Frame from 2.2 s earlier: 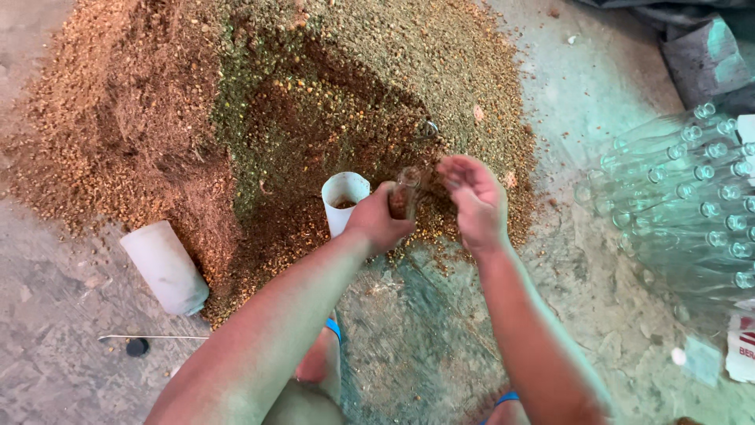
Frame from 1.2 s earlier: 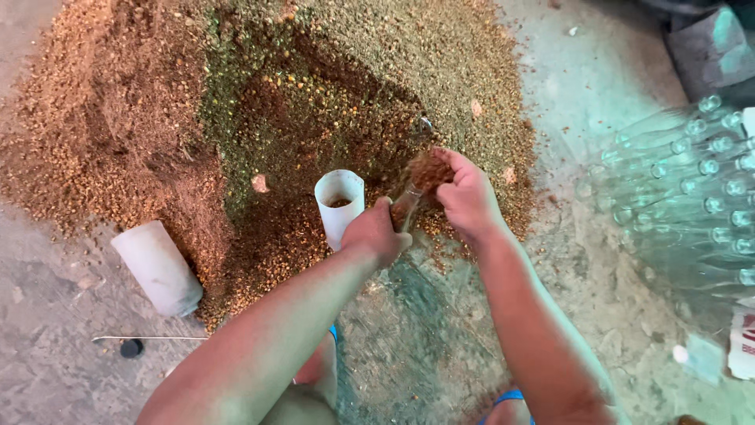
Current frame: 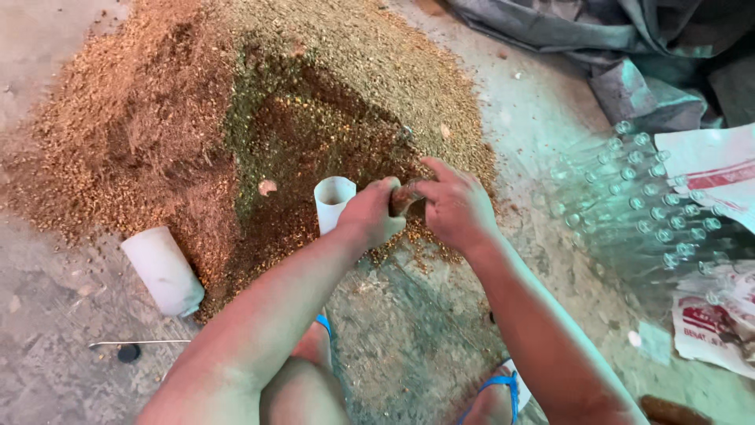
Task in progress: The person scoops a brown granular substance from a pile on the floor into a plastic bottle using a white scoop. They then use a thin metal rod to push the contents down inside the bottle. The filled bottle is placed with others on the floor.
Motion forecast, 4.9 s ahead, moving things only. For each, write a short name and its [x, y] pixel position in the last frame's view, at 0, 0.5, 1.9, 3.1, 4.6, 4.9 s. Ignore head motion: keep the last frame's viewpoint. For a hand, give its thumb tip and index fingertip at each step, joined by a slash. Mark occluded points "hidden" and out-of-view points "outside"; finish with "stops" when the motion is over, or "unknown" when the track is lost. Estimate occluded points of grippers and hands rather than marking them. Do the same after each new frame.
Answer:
glass bottle filled with brown granules: [402, 198] [466, 228] [538, 324] stops
left hand: [404, 222]/[396, 204] [469, 264]/[463, 228] [536, 324]/[542, 306] [531, 310]/[538, 296] [534, 327]/[539, 303] [533, 314]/[541, 299]
right hand: [434, 195]/[418, 194] [495, 243]/[480, 209] [528, 319]/[528, 320] [529, 312]/[536, 320] [523, 321]/[530, 330] [523, 316]/[531, 323]

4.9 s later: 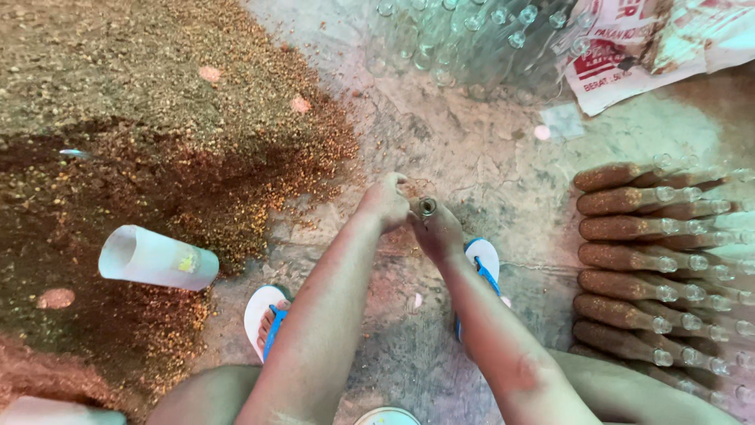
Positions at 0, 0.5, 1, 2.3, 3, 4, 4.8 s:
glass bottle filled with brown granules: [421, 209] [423, 209] [418, 191] [323, 273] [542, 241] [609, 199] [582, 187]
left hand: [404, 207]/[410, 183] [407, 209]/[412, 185] [413, 215]/[406, 180] [348, 317]/[334, 233] [524, 277]/[529, 227] [595, 231]/[595, 219] [582, 202]/[570, 189]
right hand: [405, 210]/[419, 208] [404, 209]/[416, 207] [412, 185]/[425, 192] [298, 304]/[299, 248] [577, 253]/[592, 230] [622, 196]/[630, 188] [603, 174]/[607, 172]

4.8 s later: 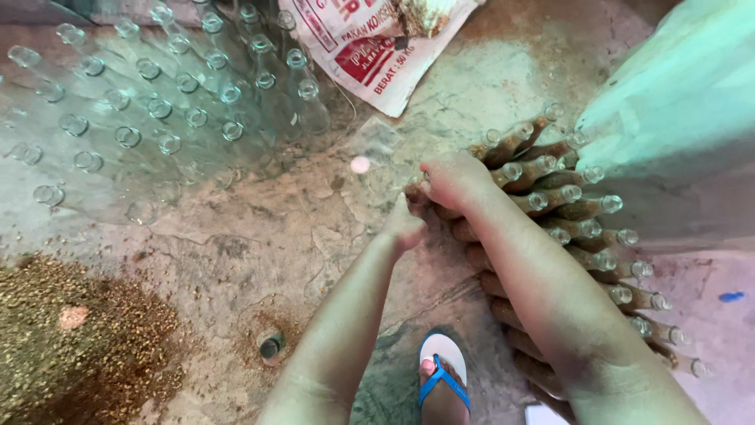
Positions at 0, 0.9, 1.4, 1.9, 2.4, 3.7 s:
empty clear glass bottle: [311, 109] [311, 113] [267, 198] outside outside outside
left hand: [434, 201]/[417, 193] [330, 155]/[310, 119] [296, 204]/[281, 179] outside/[157, 421] outside outside
right hand: [418, 186]/[425, 176] [318, 111]/[306, 80] [277, 195]/[279, 179] outside outside outside

